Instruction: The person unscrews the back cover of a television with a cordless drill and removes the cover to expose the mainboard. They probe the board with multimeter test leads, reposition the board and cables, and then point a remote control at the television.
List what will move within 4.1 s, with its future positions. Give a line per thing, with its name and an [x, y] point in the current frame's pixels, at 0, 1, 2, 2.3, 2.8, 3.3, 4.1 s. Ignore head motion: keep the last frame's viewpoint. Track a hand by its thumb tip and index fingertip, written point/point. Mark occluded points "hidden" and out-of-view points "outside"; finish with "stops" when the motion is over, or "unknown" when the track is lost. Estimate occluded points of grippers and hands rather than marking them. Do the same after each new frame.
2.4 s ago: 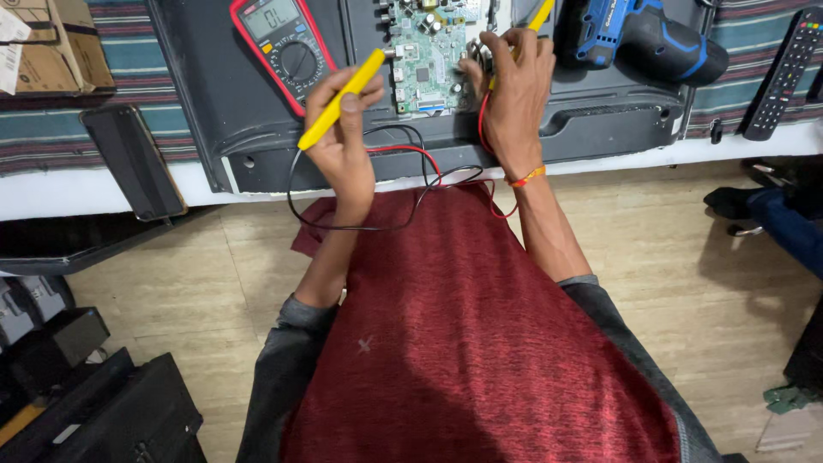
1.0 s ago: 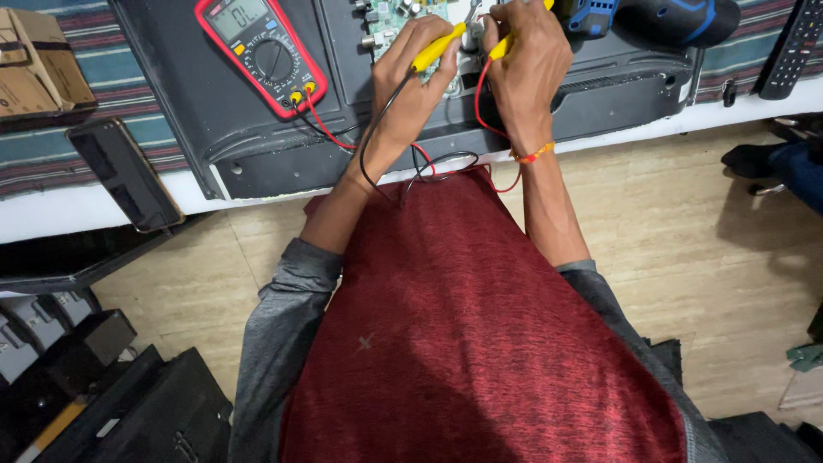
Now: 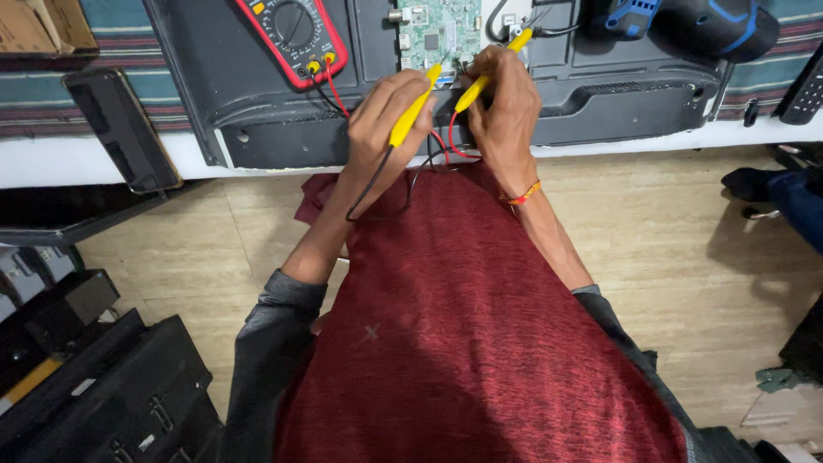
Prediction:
yellow test probe with black lead: [414, 107] [421, 103] [422, 93] [422, 95] [422, 95] [417, 91] [420, 79]
yellow test probe with red lead: [492, 72] [489, 75] [539, 51] [530, 52] [534, 50] [532, 56] [521, 67]
left hand: [430, 103]/[425, 84] [436, 98]/[429, 80] [438, 93]/[432, 77] [439, 93]/[433, 77] [439, 93]/[433, 77] [435, 87]/[427, 73] [440, 74]/[430, 63]
right hand: [468, 82]/[480, 63] [466, 81]/[470, 73] [515, 41]/[521, 43] [505, 43]/[515, 43] [510, 40]/[519, 43] [506, 45]/[514, 47] [495, 57]/[505, 56]

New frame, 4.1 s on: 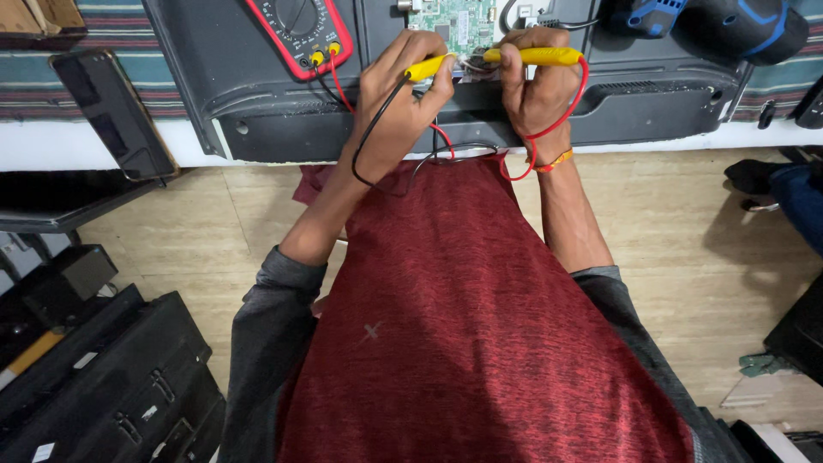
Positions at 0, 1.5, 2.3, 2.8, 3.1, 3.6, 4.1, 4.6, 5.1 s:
yellow test probe with black lead: [428, 68] [433, 55] [358, 125] [383, 120] [380, 114] [413, 40] [407, 32] stops
yellow test probe with red lead: [532, 57] [534, 63] [546, 126] [580, 97] [568, 83] [551, 77] [548, 78] [545, 75] [546, 72]
red and black wires with white connector: [477, 69] [477, 73] [504, 91] [486, 66] stops
left hand: [449, 63]/[440, 52] [451, 58]/[441, 46] [373, 112]/[375, 96] [398, 105]/[399, 92] [400, 97]/[399, 81] [434, 33]/[430, 19] [430, 25]/[431, 18] stops
right hand: [506, 45]/[516, 43] [513, 50]/[526, 46] [534, 112]/[535, 114] [554, 71]/[570, 66] [543, 62]/[550, 51] [515, 52]/[530, 47] [514, 55]/[528, 47] [511, 53]/[525, 43] [511, 49]/[523, 38]

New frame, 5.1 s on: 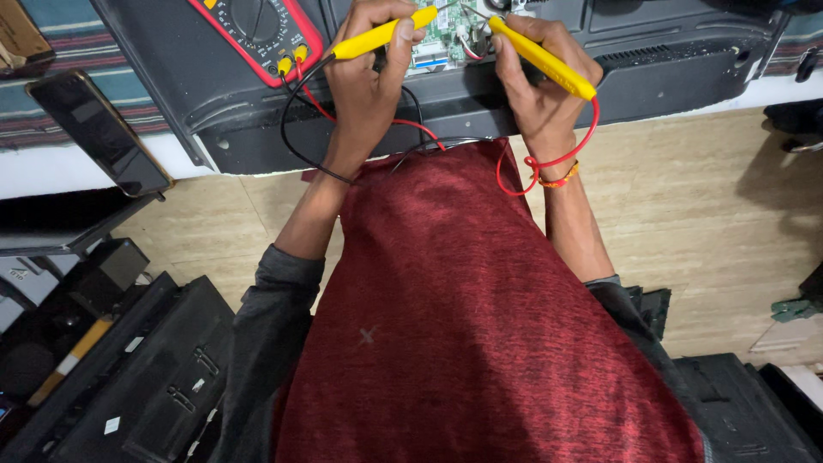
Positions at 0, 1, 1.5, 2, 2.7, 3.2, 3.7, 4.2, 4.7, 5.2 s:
yellow test probe with black lead: [383, 35] [389, 42] [389, 43] [390, 46] [393, 45] [394, 46] [394, 46] [399, 43] [394, 50] [392, 49]
left hand: [405, 20]/[406, 16] [411, 31]/[411, 24] [412, 32]/[412, 25] [414, 33]/[412, 27] [415, 33]/[415, 24] [418, 33]/[416, 28] [417, 33]/[415, 28] [418, 36]/[411, 23] [416, 38]/[416, 31] [414, 36]/[416, 33]

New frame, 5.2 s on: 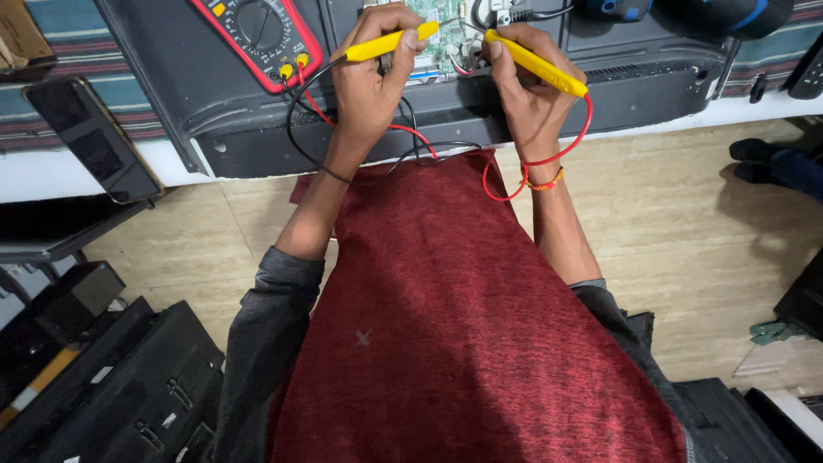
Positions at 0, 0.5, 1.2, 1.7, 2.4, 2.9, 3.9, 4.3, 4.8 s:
yellow test probe with black lead: [390, 42] [393, 43] [271, 117] [233, 105] [214, 98] [235, 80] [236, 77] [256, 66] [257, 68]
yellow test probe with red lead: [536, 64] [542, 63] [322, 145] [276, 116] [252, 105] [268, 85] [269, 79] [285, 70] [288, 75]
red and black wires with white connector: [463, 68] [463, 68] [469, 52] [483, 9] [469, 17] [469, 16] [467, 8] [480, 8] [473, 6]
left hand: [411, 30]/[413, 28] [415, 32]/[414, 23] [291, 87]/[270, 76] [227, 67]/[213, 63] [206, 58]/[196, 51] [232, 35]/[220, 22] [234, 35]/[215, 17] [261, 21]/outside [259, 22]/outside
right hand: [499, 45]/[503, 30] [505, 44]/[510, 34] [454, 62]/[464, 31] [487, 12]/outside [474, 16]/[483, 19] [471, 13]/[484, 15] [478, 12]/[484, 11] [482, 20]/outside [475, 16]/[489, 14]

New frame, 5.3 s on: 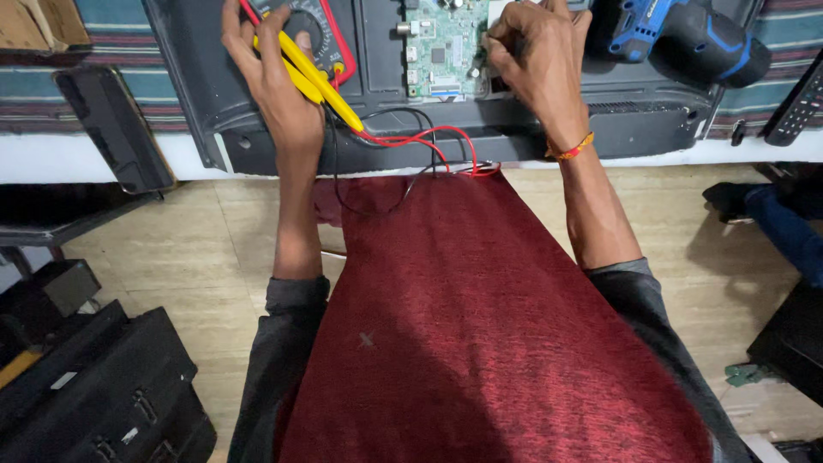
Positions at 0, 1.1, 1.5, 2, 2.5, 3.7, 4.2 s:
yellow test probe with black lead: [296, 75] [294, 76] [294, 56] hidden hidden hidden hidden
yellow test probe with red lead: [320, 81] [319, 82] [331, 68] hidden hidden hidden hidden
red digital multimeter: [309, 28] [318, 43] [330, 44] hidden hidden hidden outside
right hand: [496, 47]/[500, 45] [491, 78]/[505, 87] [490, 101]/[501, 106] [473, 119]/[485, 121] [502, 117]/[502, 107] [486, 110]/[486, 107] [491, 107]/[490, 103]

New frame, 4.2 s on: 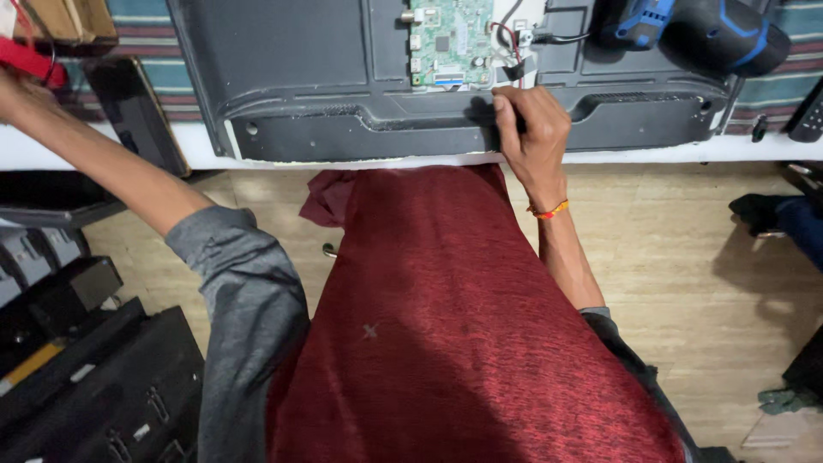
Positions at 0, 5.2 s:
left hand: [24, 40]/[37, 70] outside

